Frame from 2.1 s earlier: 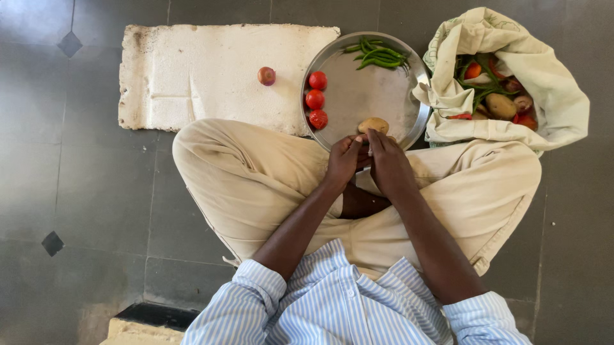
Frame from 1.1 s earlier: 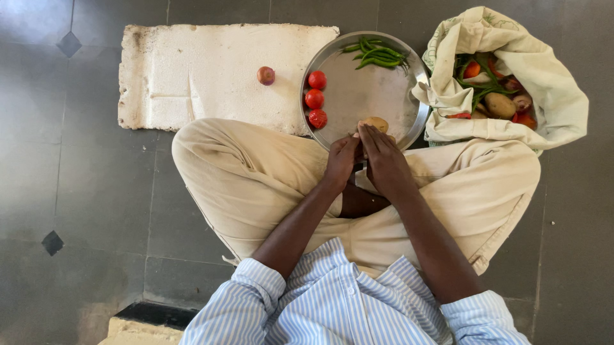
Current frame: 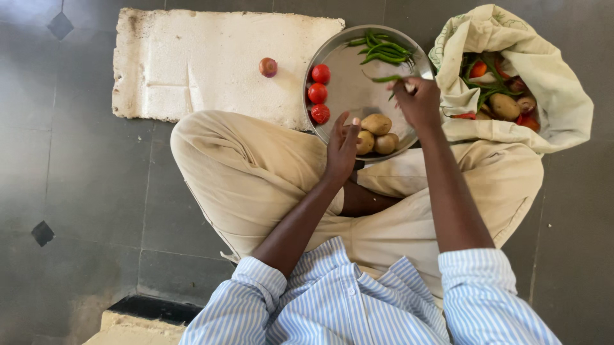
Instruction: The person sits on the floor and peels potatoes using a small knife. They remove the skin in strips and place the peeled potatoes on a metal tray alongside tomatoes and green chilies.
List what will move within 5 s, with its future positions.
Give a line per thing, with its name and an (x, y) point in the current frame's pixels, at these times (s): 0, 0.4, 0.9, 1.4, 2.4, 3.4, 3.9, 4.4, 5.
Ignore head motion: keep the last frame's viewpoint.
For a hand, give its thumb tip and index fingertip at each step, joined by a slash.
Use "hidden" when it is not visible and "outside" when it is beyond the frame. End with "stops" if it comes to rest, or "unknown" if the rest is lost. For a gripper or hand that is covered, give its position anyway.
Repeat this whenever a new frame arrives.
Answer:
slender green chili: (384, 79) (373, 44) (373, 44) hidden hidden hidden hidden hidden hidden
long green chili: hidden hidden hidden hidden (375, 137) (371, 133) (394, 125) (392, 129) (400, 124)
small red and white cloth: (406, 87) (393, 83) hidden hidden (417, 124) (396, 124) (385, 124) (389, 122) (403, 118)
left hand: (355, 124)/(348, 114) (358, 125)/(358, 120) (369, 133)/(369, 131) (374, 138)/(372, 137) (379, 139)/(371, 136) (364, 133)/(371, 122) (372, 134)/(372, 133) (363, 131)/(360, 132) (378, 140)/(375, 135)
right hand: (394, 83)/(390, 86) (386, 84)/(387, 83) (500, 85)/(503, 90) (506, 80)/(509, 83) (421, 122)/(417, 112) (386, 134)/(379, 110) (399, 128)/(389, 116) (397, 134)/(390, 112) (410, 119)/(410, 109)

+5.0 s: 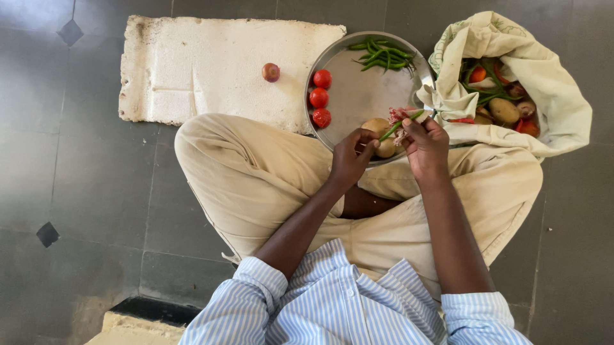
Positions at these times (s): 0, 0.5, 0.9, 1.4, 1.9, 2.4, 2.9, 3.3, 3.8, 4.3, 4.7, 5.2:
long green chili: (398, 126) (396, 129) (395, 132) (390, 136) (382, 134) (379, 132) (394, 131) (396, 127) (406, 125) stops
small red and white cloth: (401, 120) (405, 122) (404, 122) (406, 125) (404, 126) (402, 128) (402, 129) (398, 130) (402, 140) (396, 141) stops
left hand: (376, 142)/(374, 137) (376, 145)/(373, 140) (373, 143)/(372, 141) (368, 138)/(368, 137) (361, 134)/(362, 134) (361, 133)/(362, 132) (377, 142)/(375, 140) (378, 146)/(374, 140) (434, 218)/(438, 204) outside outside outside
right hand: (407, 121)/(407, 111) (410, 120)/(407, 113) (408, 120)/(404, 114) (406, 120)/(403, 116) (403, 125)/(404, 119) (399, 125)/(397, 121) (402, 125)/(399, 122) (398, 124)/(395, 126) (402, 120)/(399, 133) (402, 119)/(393, 134) stops

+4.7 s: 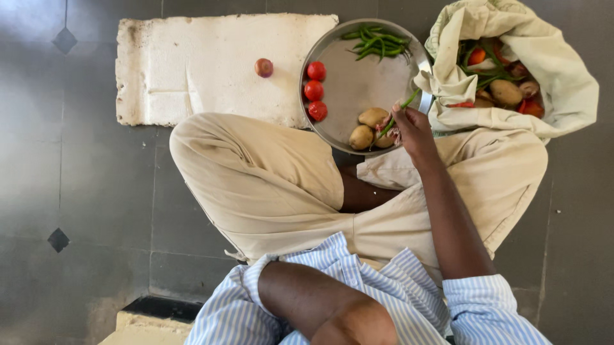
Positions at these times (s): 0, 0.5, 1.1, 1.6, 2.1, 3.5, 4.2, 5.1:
long green chili: (398, 113) (394, 113) (403, 103) (398, 116) (387, 107) (368, 119) hidden (365, 128)
small red and white cloth: (391, 128) (388, 129) (391, 136) (381, 127) (371, 123) hidden hidden hidden
left hand: outside outside (382, 130)/(388, 110) (373, 137)/(372, 128) (367, 132)/(363, 126) (357, 119)/(363, 127) (357, 120)/(361, 134) (353, 116)/(350, 117)
right hand: (395, 105)/(387, 121) (393, 108)/(384, 122) (390, 110)/(385, 123) (385, 115)/(383, 117) (378, 117)/(377, 122) (389, 122)/(377, 111) (372, 131)/(365, 120) (364, 137)/(373, 128)

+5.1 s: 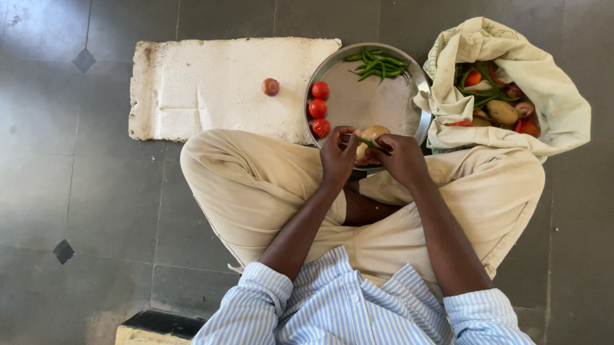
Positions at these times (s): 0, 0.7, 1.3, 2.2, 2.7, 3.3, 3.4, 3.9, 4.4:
long green chili: (369, 143) (366, 142) (363, 141) (381, 163) (369, 144) (365, 128) (360, 116) (372, 138) (375, 137)
small red and white cloth: hidden hidden hidden (372, 165) (388, 170) (384, 160) (383, 158) (379, 148) (381, 150)
left hand: (358, 132)/(355, 132) (355, 136)/(341, 123) (359, 138)/(351, 125) (370, 146)/(373, 142) (359, 137)/(359, 134) (347, 131)/(346, 127) (346, 131)/(344, 128) (365, 139)/(367, 136) (368, 137)/(370, 135)
right hand: (368, 152)/(377, 143) (370, 149)/(364, 136) (372, 150)/(369, 145) (377, 147)/(375, 144) (372, 150)/(380, 159) (379, 141)/(379, 144) (388, 136)/(384, 133) (383, 136)/(377, 126) (386, 137)/(383, 127)

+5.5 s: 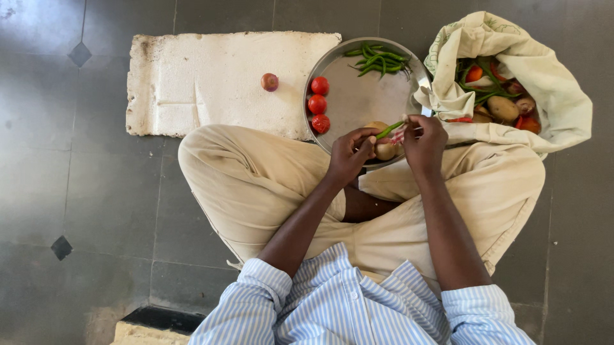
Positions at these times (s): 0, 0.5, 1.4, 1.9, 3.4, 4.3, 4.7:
long green chili: (390, 129) (387, 128) (389, 132) (377, 119) (379, 39) (330, 5) hidden
small red and white cloth: (396, 135) (389, 137) (384, 148) (377, 155) (436, 117) (524, 93) (544, 95)
left hand: (373, 139)/(378, 132) (365, 139)/(366, 130) (363, 134)/(363, 136) (367, 139)/(366, 136) (372, 145)/(369, 141) (345, 36)/(353, 18) (333, 6)/outside
right hand: (407, 126)/(407, 119) (398, 126)/(394, 119) (386, 136)/(382, 129) (378, 136)/(374, 137) (423, 111)/(426, 112) (551, 71)/(552, 61) (562, 64)/(561, 56)

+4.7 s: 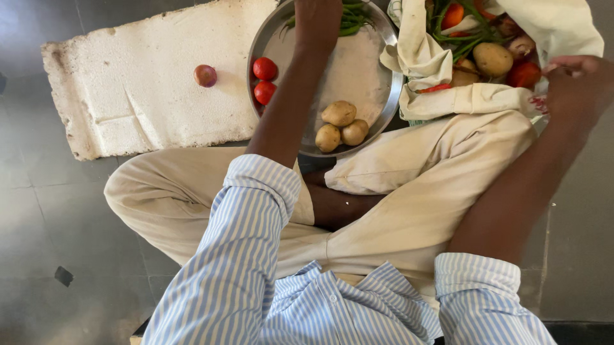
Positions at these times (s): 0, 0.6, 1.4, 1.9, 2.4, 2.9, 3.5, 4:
large brown potato: (492, 59) (490, 48) (525, 125) (356, 173) (365, 174) (366, 176) (372, 186) (379, 187)
small red and white cloth: (539, 103) hidden hidden (405, 174) (395, 171) (389, 166) (392, 172) (391, 175)
left hand: (333, 10)/(332, 4) (352, 18)/outside (369, 160)/(368, 150) (356, 151)/(360, 149) (366, 163)/(365, 152) (366, 169)/(361, 149) (375, 186)/(365, 154) (381, 190)/(371, 154)
right hand: (557, 74)/(556, 66) (487, 57)/(505, 42) (515, 118)/(525, 119) (403, 150)/(399, 151) (405, 158)/(400, 151) (404, 158)/(409, 155) (388, 177)/(386, 161) (388, 181)/(384, 165)

